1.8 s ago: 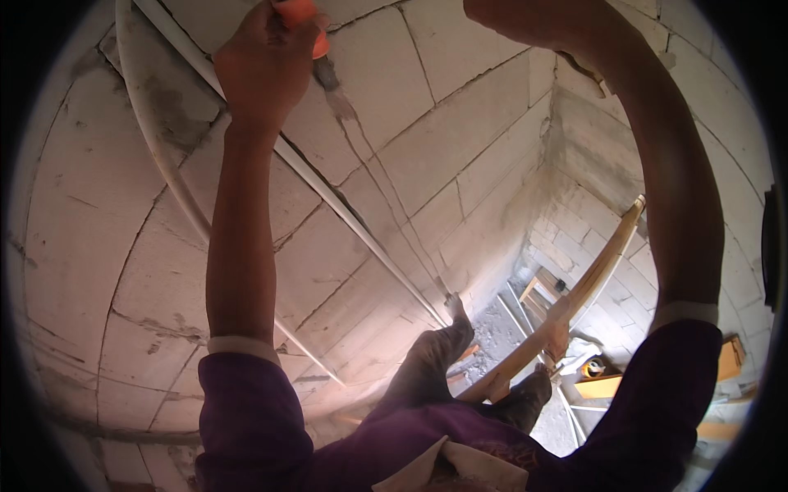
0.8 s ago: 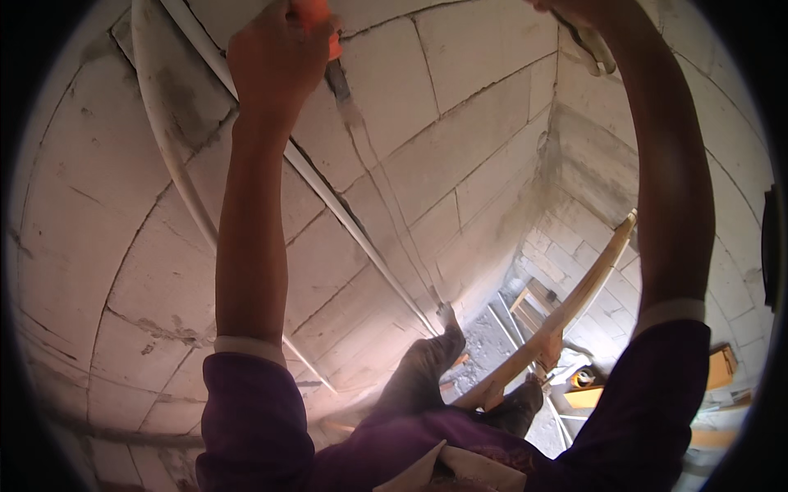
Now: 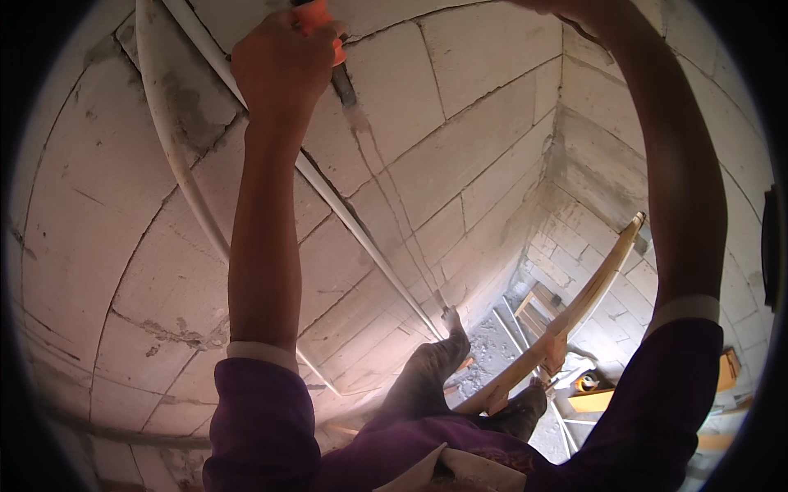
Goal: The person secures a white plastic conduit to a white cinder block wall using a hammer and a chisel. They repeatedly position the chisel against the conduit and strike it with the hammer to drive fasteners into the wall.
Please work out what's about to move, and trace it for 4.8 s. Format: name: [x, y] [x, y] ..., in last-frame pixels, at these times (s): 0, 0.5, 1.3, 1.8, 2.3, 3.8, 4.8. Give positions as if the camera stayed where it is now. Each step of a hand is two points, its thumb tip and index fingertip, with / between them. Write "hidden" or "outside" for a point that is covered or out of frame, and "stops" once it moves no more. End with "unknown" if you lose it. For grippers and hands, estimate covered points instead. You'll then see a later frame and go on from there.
chisel with orange handle: [329, 41] [329, 42] [366, 67] [341, 45] [345, 43] [348, 52] [345, 53]
claw hammer with pale handle: [579, 31] [561, 53] [599, 34] [572, 27] [552, 46] [526, 40] [586, 53]
left hand: [333, 21]/[298, 25] [341, 24]/[303, 29] [364, 19]/[341, 24] [339, 20]/[325, 30] [353, 31]/[314, 30] [356, 39]/[318, 23] [351, 36]/[317, 34]
right hand: outside outside outside outside outside [527, 61]/[530, 49] [510, 5]/outside

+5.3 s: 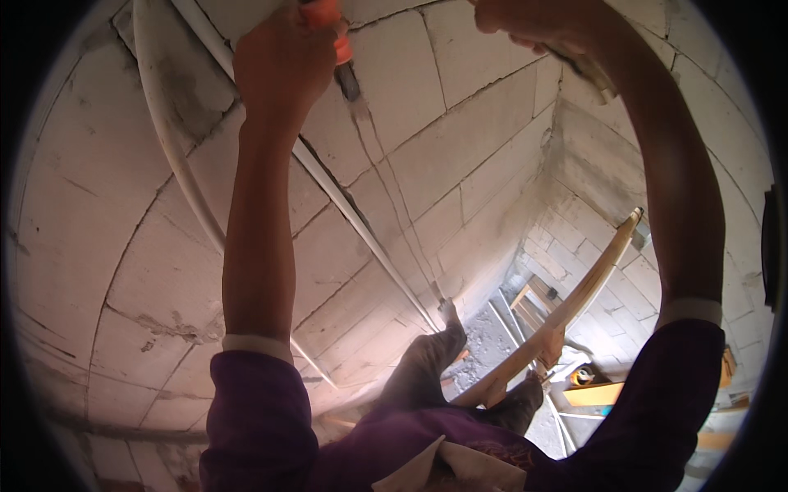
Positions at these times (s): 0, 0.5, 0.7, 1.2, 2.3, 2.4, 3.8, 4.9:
chisel with orange handle: [334, 37] [362, 30] [350, 30] [321, 50] [347, 44] [347, 45] [340, 44] [318, 41]
claw hammer with pale handle: [569, 59] [591, 49] outside [605, 25] [600, 76] [596, 68] [610, 84] [611, 93]
left hand: [339, 23]/[305, 21] [364, 22]/[332, 16] [357, 38]/[323, 21] [319, 54]/[293, 25] [359, 35]/[335, 13] [364, 35]/[340, 13] [355, 37]/[334, 22] [319, 28]/[286, 17]
right hand: [497, 14]/[489, 6] [545, 4]/outside [543, 12]/[522, 7] [579, 41]/[598, 33] [532, 6]/outside [536, 0]/outside [537, 11]/[515, 3] [561, 9]/outside

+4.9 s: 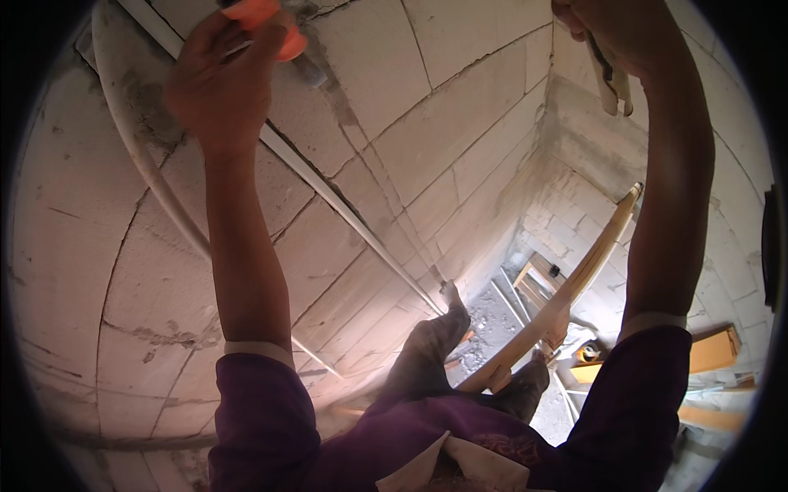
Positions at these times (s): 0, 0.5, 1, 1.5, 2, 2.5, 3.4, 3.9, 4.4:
chisel with orange handle: [281, 34] [305, 32] [313, 36] [329, 38] [265, 74] [389, 294] [371, 287] [362, 287] [361, 289]
claw hammer with pale handle: [600, 59] [605, 85] [579, 84] [521, 21] [478, 90] [422, 106] [411, 123] [407, 95] [414, 67]
left hand: [280, 22]/[246, 15] [313, 20]/[284, 5] [316, 20]/[285, 7] [321, 17]/[294, 7] [263, 65]/[246, 52] [398, 283]/[396, 272] [376, 271]/[374, 263] [366, 269]/[367, 264] [365, 270]/[368, 265]
right hand: outside [547, 13]/[571, 5] [526, 27]/[533, 15] [501, 38]/[505, 26] [463, 120]/[483, 125] [414, 136]/[421, 134] [409, 125]/[430, 127] [405, 103]/[436, 98] [404, 106]/[437, 105]

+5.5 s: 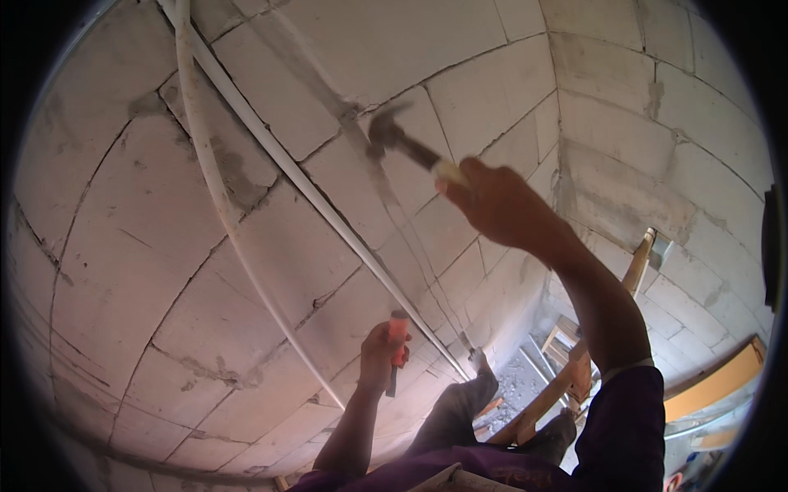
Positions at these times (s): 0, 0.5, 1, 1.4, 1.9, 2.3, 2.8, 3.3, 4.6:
chisel with orange handle: [396, 349] [393, 346] [279, 148] outside hidden outside outside outside outside
claw hammer with pale handle: [443, 169] [384, 74] [480, 107] [528, 117] [561, 131] [547, 110] outside outside outside
left hand: [401, 331]/[401, 328] [399, 330]/[399, 322] [300, 149]/[280, 119] unknown
right hand: [435, 187]/[459, 179] [379, 88]/[413, 99] [468, 120]/[477, 141] [529, 121]/[525, 157] [558, 141]/[553, 172] [545, 124]/[549, 161] outside unknown

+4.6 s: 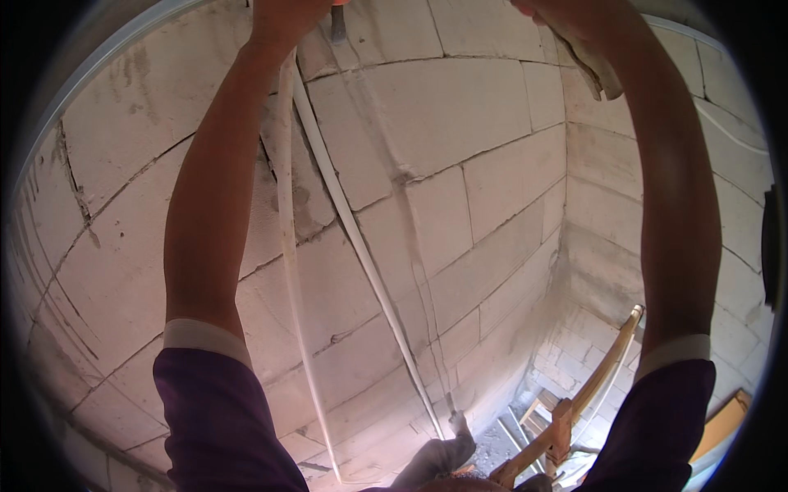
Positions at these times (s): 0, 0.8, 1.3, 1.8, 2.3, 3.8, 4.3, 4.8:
chisel with orange handle: [337, 15] [343, 33] [335, 21] [342, 26] [336, 27] [342, 36] [338, 10] [338, 14]
claw hammer with pale handle: [581, 52] [559, 40] [542, 33] [559, 8] [545, 8] [572, 54] [593, 67] [609, 108]

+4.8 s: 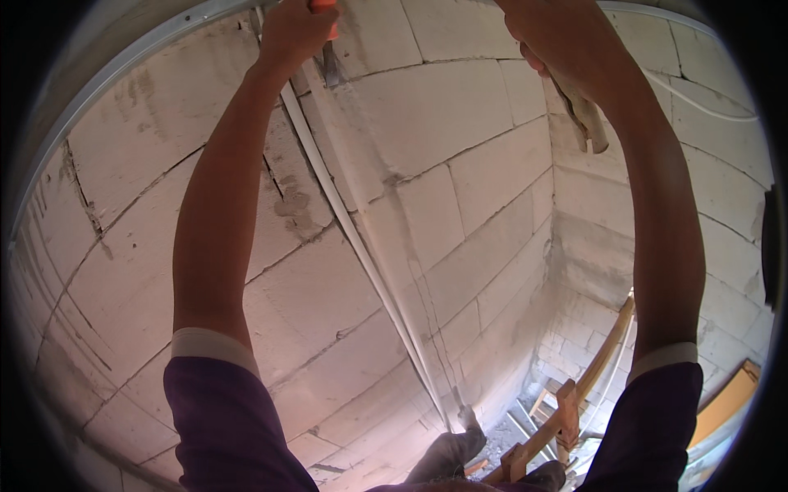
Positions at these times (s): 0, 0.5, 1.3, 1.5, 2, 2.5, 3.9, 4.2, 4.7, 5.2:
chisel with orange handle: [327, 30] [333, 34] [347, 39] [340, 42] [341, 53] [336, 67] [341, 57] [343, 54] [336, 55] [349, 54]
claw hammer with pale handle: [573, 96] [532, 60] [537, 28] [538, 27] [538, 37] [531, 70] [532, 50] [531, 48] [506, 47] [538, 35]
left hand: [328, 7]/[313, 3] [334, 12]/[319, 6] [347, 11]/[334, 5] [341, 14]/[326, 7] [343, 18]/[324, 11] [346, 15]/[330, 7] [341, 17]/[317, 13] [345, 22]/[321, 17] [343, 22]/[320, 17] [348, 23]/[319, 3]
right hand: outside/[512, 4] outside outside outside outside outside outside outside outside outside

